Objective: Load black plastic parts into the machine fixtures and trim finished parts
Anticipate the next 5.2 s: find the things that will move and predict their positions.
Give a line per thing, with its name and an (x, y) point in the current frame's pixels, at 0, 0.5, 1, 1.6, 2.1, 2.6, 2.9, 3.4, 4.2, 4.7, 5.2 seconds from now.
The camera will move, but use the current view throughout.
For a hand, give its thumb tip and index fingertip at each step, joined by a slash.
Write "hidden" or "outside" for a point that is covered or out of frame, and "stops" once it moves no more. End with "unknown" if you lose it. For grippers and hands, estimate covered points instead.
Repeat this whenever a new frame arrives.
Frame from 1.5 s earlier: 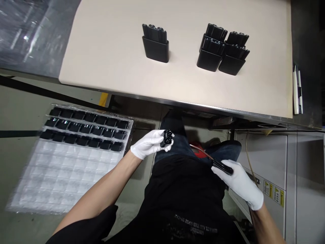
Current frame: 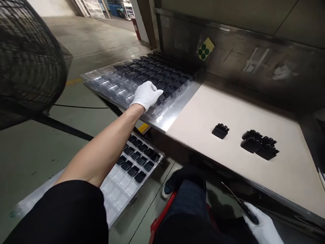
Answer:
black plastic part: (158, 97) (170, 99) hidden hidden hidden hidden hidden hidden hidden hidden hidden
black plastic part: (220, 131) (221, 129) (210, 190) (200, 181) (203, 194) (183, 212) (126, 189) (134, 191) stops
black air blow gun: (247, 211) (241, 232) outside outside outside (243, 217) (238, 200) (284, 236) (307, 235) hidden hidden
pair of black plastic parts: (251, 141) (251, 141) (251, 141) (251, 141) (251, 141) (251, 141) (251, 141) (251, 141) (251, 141) (256, 142) (260, 147)
pair of black plastic parts: (268, 148) (268, 148) (268, 148) (268, 148) (268, 148) (268, 148) (268, 148) (268, 148) (268, 148) (265, 146) (271, 158)
left hand: (162, 92)/(158, 94) (224, 139)/(224, 121) (220, 200)/(208, 185) (201, 186)/(200, 176) (208, 200)/(204, 187) (181, 224)/(181, 203) (134, 187)/(127, 187) unknown
right hand: (243, 213)/(240, 204) (239, 232)/(235, 223) outside outside outside unknown

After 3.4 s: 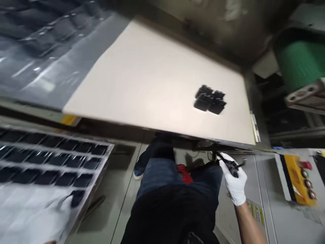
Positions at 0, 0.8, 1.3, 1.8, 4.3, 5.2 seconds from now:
black air blow gun: (230, 166) (237, 156) hidden hidden hidden (253, 160)
black plastic part: hidden outside outside outside outside (209, 204)
black plastic part: hidden outside outside outside (312, 196) (228, 204)
pair of black plastic parts: (204, 98) (204, 98) (208, 98) (210, 103) hidden (207, 109)
pair of black plastic parts: (217, 102) (217, 102) (216, 101) (220, 111) hidden (222, 115)
right hand: (222, 163)/(224, 156) (244, 160)/(247, 160) (213, 110)/(218, 91) (214, 117)/(221, 100) outside/(317, 180) (231, 223)/(234, 195)

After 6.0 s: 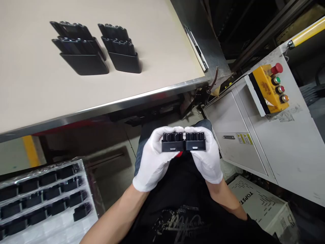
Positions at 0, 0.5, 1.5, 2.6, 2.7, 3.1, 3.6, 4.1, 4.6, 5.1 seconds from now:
black plastic part: (173, 142) (177, 143) (177, 141) (164, 155) (164, 155) (165, 152) (169, 154) (155, 145) (151, 144) (149, 150)
black plastic part: (196, 142) (199, 142) (189, 140) (188, 153) (188, 154) (189, 152) (202, 155) (192, 143) (179, 142) (168, 147)
left hand: (182, 151)/(173, 131) (188, 145)/(180, 127) (182, 149)/(180, 125) (177, 160)/(160, 129) (177, 159)/(160, 129) (178, 157)/(161, 128) (184, 163)/(165, 122) (171, 152)/(150, 110) (162, 148)/(145, 112) (161, 147)/(145, 119)
right hand: (187, 150)/(195, 131) (190, 144)/(193, 126) (187, 146)/(188, 124) (179, 154)/(190, 132) (179, 154)/(189, 132) (182, 152)/(191, 129) (189, 153)/(207, 125) (183, 143)/(192, 113) (177, 142)/(177, 110) (173, 145)/(151, 118)

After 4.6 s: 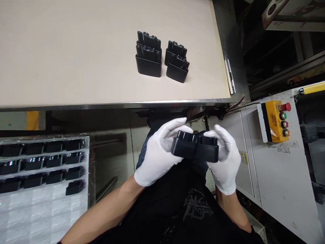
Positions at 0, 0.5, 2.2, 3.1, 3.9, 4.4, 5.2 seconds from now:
black plastic part: (184, 146) (180, 150) (172, 154) (173, 157) (128, 157) (69, 8) (147, 140)
black plastic part: (207, 150) (200, 152) (200, 156) (206, 148) (194, 140) (211, 38) (177, 41)
left hand: (190, 150)/(187, 120) (186, 149)/(184, 124) (186, 166)/(184, 149) (165, 141)/(184, 149) (130, 148)/(154, 134) outside (162, 151)/(154, 137)
right hand: (201, 149)/(214, 126) (199, 150)/(198, 128) (192, 168)/(191, 148) (206, 153)/(198, 139) (200, 132)/(190, 126) (203, 39)/(208, 23) (227, 70)/(228, 71)

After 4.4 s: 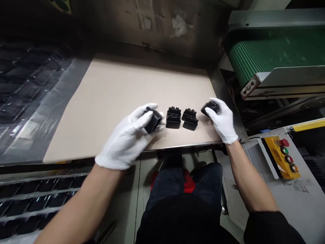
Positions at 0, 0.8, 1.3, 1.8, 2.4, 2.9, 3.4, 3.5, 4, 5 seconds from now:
black plastic part: (152, 120) (169, 178) (177, 189) (180, 186) (184, 195) (185, 197) (186, 197) (186, 196) (190, 204) (194, 186)
black plastic part: (210, 108) (190, 107) stops
slim trimming knife: (227, 124) (227, 124) (232, 129) (218, 157) (191, 197) (190, 199) (191, 200) (191, 199) (197, 211) (221, 193)
left hand: (156, 112)/(156, 107) (181, 189)/(173, 176) (177, 190)/(187, 179) (191, 202)/(188, 181) (192, 198)/(189, 191) (191, 197)/(190, 192) (190, 196)/(191, 193) (190, 195)/(191, 192) (187, 205)/(189, 203) (207, 196)/(201, 184)
right hand: (206, 109)/(208, 100) (224, 116)/(225, 116) (226, 121)/(227, 121) (211, 157)/(211, 161) (190, 200)/(203, 216) (198, 202)/(203, 218) (196, 201)/(201, 214) (194, 198)/(199, 212) (191, 207)/(193, 221) (220, 191)/(212, 198)

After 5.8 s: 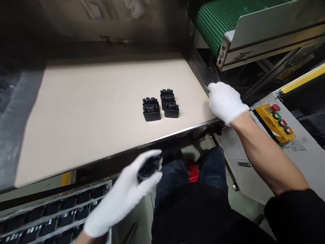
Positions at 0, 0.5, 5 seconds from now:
black plastic part: (150, 167) (149, 92) hidden
slim trimming knife: (217, 126) (209, 93) (201, 100)
left hand: (159, 170)/(161, 154) (155, 67)/(141, 71) unknown

